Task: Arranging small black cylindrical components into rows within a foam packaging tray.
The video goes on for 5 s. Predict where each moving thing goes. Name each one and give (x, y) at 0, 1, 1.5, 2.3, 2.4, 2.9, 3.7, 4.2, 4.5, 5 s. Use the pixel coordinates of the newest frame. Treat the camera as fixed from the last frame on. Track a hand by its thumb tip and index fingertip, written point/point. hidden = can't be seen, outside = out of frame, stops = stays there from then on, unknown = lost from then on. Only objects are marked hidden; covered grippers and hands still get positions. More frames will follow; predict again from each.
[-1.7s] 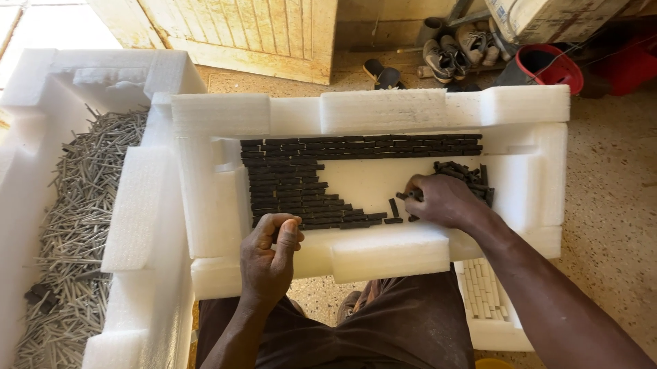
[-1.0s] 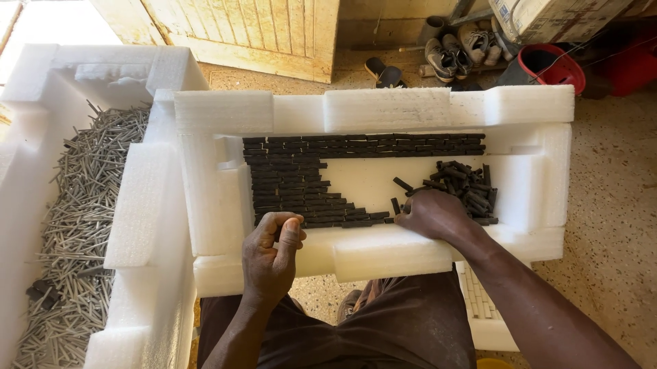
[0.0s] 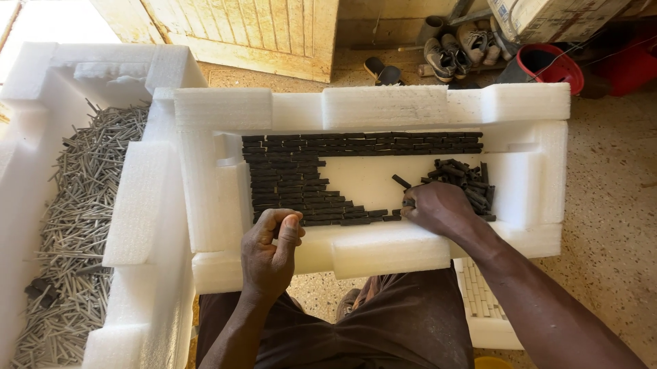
left hand: (290, 216)/(300, 217) (290, 216)/(300, 218) (290, 216)/(300, 217) (290, 216)/(300, 218) (290, 217)/(300, 219) (291, 215)/(299, 216) (292, 214)/(301, 217) (382, 205)/(381, 201) (391, 204)/(387, 210) (389, 200)/(384, 206)
right hand: (408, 210)/(405, 204) (425, 213)/(418, 209) (423, 214)/(421, 210) (406, 213)/(402, 208) (408, 213)/(403, 208) (422, 212)/(412, 209) (424, 214)/(421, 211) (419, 215)/(413, 207) (426, 213)/(430, 215) (426, 207)/(427, 208)

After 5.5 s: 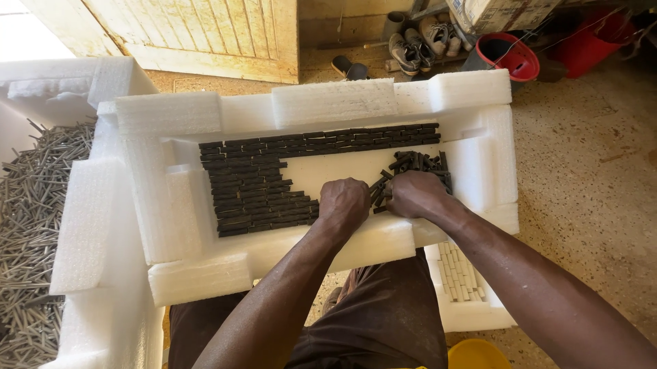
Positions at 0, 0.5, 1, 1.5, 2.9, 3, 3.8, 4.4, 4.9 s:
small black cylindrical stick: (359, 191) (359, 191) (359, 191) (359, 191) (359, 191) (359, 191) (349, 200) hidden hidden
left hand: (360, 200)/(356, 208) (362, 200)/(358, 208) (361, 200)/(357, 209) (361, 200)/(358, 208) (309, 213)/(308, 196) (311, 220)/(311, 203) (308, 228)/(314, 215) stops
right hand: (392, 206)/(402, 205) (396, 203)/(404, 204) (396, 196)/(403, 202) (402, 199)/(405, 200) (374, 195)/(367, 186) (372, 195)/(364, 186) (347, 205)/(342, 200) (366, 178)/(367, 169) (376, 196)/(373, 194)

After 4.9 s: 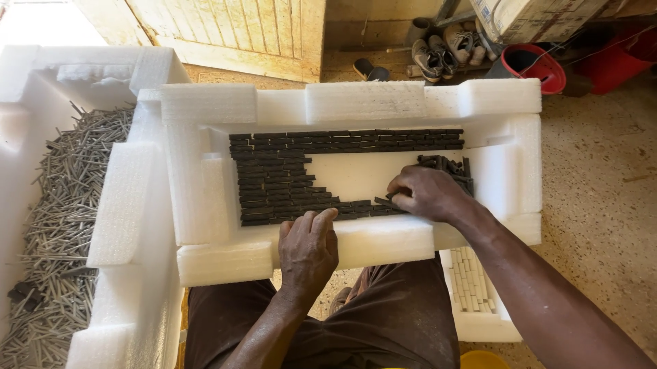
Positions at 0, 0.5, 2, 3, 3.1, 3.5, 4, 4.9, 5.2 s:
small black cylindrical stick: hidden (394, 178) (391, 190) (382, 193) (383, 196) (374, 190) stops
left hand: (327, 224)/(335, 212) (327, 223)/(335, 212) (326, 224)/(334, 214) (325, 223)/(332, 213) (325, 223)/(332, 214) (325, 224)/(333, 215) (325, 224)/(333, 215) (322, 224)/(330, 213) (305, 220)/(310, 203)
right hand: (393, 197)/(390, 195) (400, 189)/(399, 180) (396, 196)/(395, 189) (395, 201)/(396, 193) (395, 201)/(398, 193) (390, 189)/(394, 185) (384, 196)/(381, 195) (381, 190)/(378, 180) (378, 193)/(380, 184)

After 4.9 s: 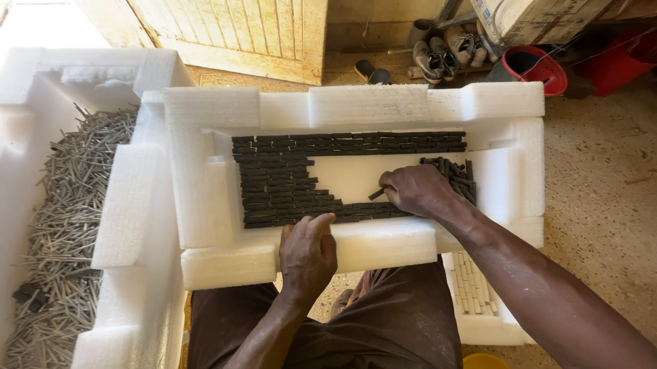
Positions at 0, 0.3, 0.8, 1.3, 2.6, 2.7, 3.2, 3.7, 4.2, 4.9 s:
small black cylindrical stick: (377, 194) (375, 194) (355, 195) (347, 201) (354, 199) (354, 199) (354, 199) hidden hidden hidden
left hand: (326, 226)/(335, 216) (310, 222)/(315, 205) (311, 222)/(315, 206) (313, 222)/(319, 207) (316, 222)/(325, 213) (317, 222)/(326, 213) (335, 214)/(330, 199) (344, 197)/(351, 199) (349, 198)/(349, 201) (332, 221)/(329, 221)
right hand: (385, 193)/(382, 182) (382, 195)/(384, 187) (364, 195)/(369, 194) (357, 199)/(361, 197) (384, 195)/(384, 195) (387, 186)/(387, 188) (395, 192)/(392, 187) (395, 193)/(394, 192) (390, 189)/(389, 188) (420, 209)/(418, 200)

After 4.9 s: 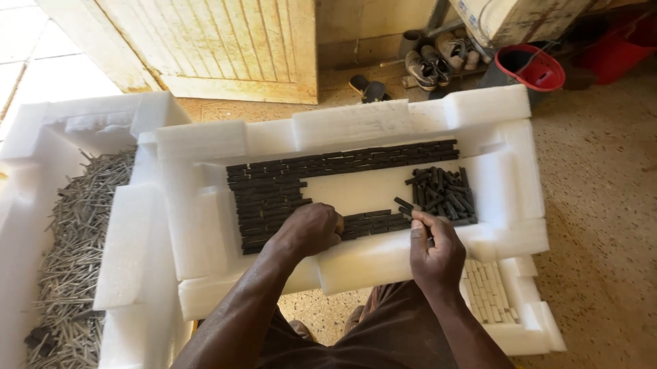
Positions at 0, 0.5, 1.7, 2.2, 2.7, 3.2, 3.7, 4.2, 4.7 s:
small black cylindrical stick: (403, 203) (403, 203) (403, 203) (404, 200) (403, 202) (405, 207) (389, 201) (373, 196) (368, 206)
left hand: (334, 241)/(331, 241) (339, 240)/(340, 239) (337, 212)/(339, 210) (346, 231)/(348, 223) (347, 235)/(352, 229) (347, 236)/(353, 229) (341, 240)/(346, 225) (332, 236)/(330, 217) (343, 229)/(339, 213)
right hand: (419, 223)/(416, 214) (431, 226)/(425, 218) (428, 224)/(424, 215) (415, 207)/(409, 195) (409, 212)/(408, 199) (412, 210)/(409, 199) (413, 213)/(402, 202) (380, 203)/(371, 193) (386, 196)/(379, 187)

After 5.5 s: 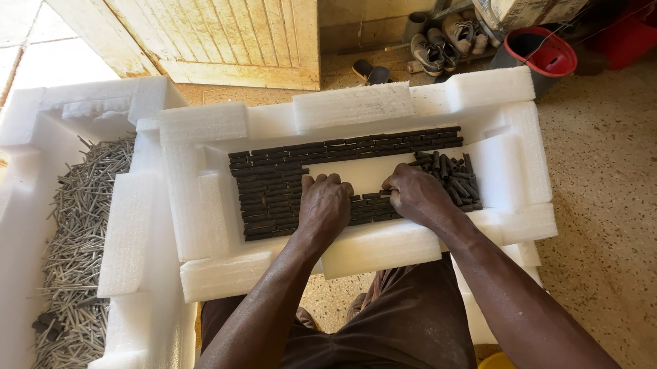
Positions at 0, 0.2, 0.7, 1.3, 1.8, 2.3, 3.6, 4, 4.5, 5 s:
small black cylindrical stick: hidden hidden hidden hidden hidden hidden hidden (374, 182) (357, 195) (365, 195)
left hand: (341, 198)/(348, 200) (344, 198)/(350, 201) (345, 198)/(351, 201) (333, 196)/(336, 183) (335, 221)/(328, 228) (335, 237)/(327, 241) (337, 239)/(330, 247) stops
right hand: (393, 193)/(387, 191) (395, 193)/(389, 195) (392, 193)/(389, 191) (421, 166)/(415, 157) (426, 163)/(419, 157) (339, 195)/(338, 191) (421, 166)/(423, 162) (380, 182)/(379, 181) (359, 196)/(360, 194) (424, 193)/(422, 190)

